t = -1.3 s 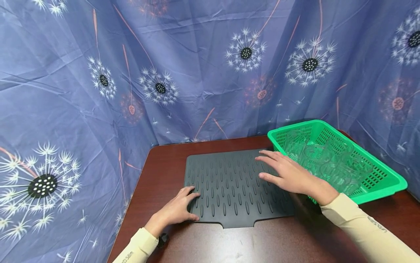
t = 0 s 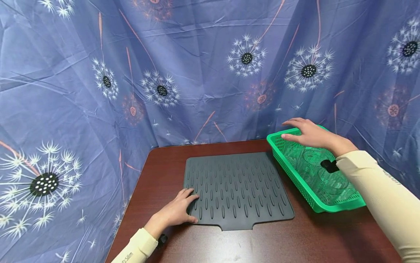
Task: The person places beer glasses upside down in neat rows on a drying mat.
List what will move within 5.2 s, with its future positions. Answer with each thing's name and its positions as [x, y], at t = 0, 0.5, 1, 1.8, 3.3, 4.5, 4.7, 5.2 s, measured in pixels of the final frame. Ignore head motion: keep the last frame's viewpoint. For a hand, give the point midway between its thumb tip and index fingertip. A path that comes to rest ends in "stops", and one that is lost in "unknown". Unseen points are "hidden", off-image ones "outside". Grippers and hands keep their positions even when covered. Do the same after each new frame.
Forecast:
clear ribbed beer glass with handle: [294, 150] [294, 150] [294, 150] [295, 149] [291, 143] [280, 135] [276, 139] [267, 149]
right hand: [286, 130] [291, 128] [292, 133] [292, 143] [293, 132] [290, 126] [287, 130] [280, 139]

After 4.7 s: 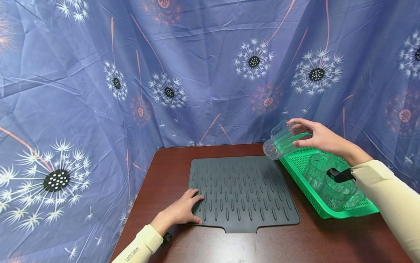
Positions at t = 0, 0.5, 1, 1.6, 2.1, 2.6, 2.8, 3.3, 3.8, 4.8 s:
clear ribbed beer glass with handle: [282, 142] [273, 152] [265, 158] [255, 167] [248, 171] [242, 172] [239, 173] [232, 176] [226, 177] [222, 175]
right hand: [294, 133] [286, 142] [280, 148] [271, 158] [263, 163] [258, 166] [256, 167] [249, 169] [242, 171] [238, 170]

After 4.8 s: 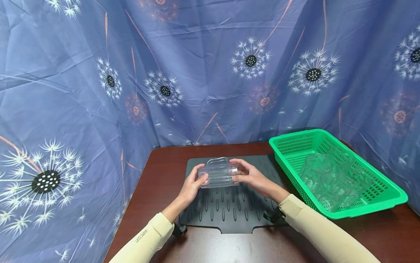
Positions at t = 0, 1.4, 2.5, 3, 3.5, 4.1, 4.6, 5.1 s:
clear ribbed beer glass with handle: [218, 175] [205, 169] [194, 163] [194, 162] [193, 158] [192, 158] [195, 157] [198, 157]
left hand: [210, 169] [197, 161] [191, 153] [191, 151] [192, 148] [194, 147] [199, 147] [204, 147]
right hand: [234, 170] [243, 168] [271, 154] [291, 149] [301, 153] [305, 161] [307, 164] [308, 166]

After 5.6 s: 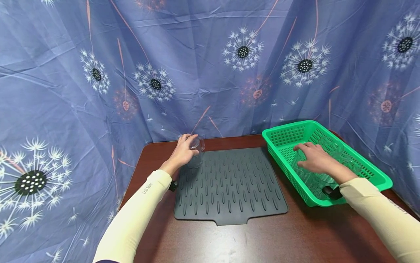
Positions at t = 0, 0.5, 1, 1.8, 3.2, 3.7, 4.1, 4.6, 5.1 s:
clear ribbed beer glass with handle: [304, 162] [304, 162] [304, 162] [304, 162] [305, 164] [303, 163] [302, 160] [303, 159] [302, 151]
left hand: [202, 143] [202, 143] [200, 144] [189, 156] [196, 189] [199, 198] [199, 200] unknown
right hand: [300, 157] [300, 157] [300, 158] [299, 158] [297, 159] [298, 158] [299, 155] [304, 148] [308, 138]

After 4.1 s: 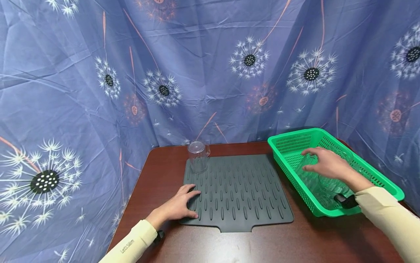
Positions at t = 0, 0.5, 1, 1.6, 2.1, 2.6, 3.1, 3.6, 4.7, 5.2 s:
clear ribbed beer glass with handle: [308, 167] [309, 165] [308, 158] [302, 148] [292, 147] [277, 154] [266, 159] [258, 162] [248, 170] [244, 174]
right hand: [305, 162] [310, 155] [314, 145] [314, 135] [306, 135] [292, 141] [280, 146] [273, 149] [261, 159] [257, 164]

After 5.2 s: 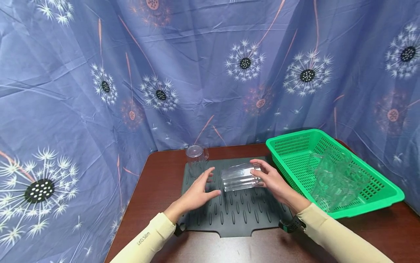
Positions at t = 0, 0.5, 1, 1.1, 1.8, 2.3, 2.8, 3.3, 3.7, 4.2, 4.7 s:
clear ribbed beer glass with handle: [241, 177] [237, 179] [234, 179] [234, 179] [232, 173] [226, 170] [223, 168] [222, 166] [223, 164] [223, 163] [225, 161]
left hand: [222, 179] [227, 177] [227, 177] [227, 177] [224, 169] [221, 165] [220, 162] [221, 160] [223, 157] [223, 154] [228, 150]
right hand: [254, 166] [249, 168] [247, 169] [247, 169] [253, 167] [269, 167] [287, 169] [301, 172] [310, 178] [313, 182] [313, 185]

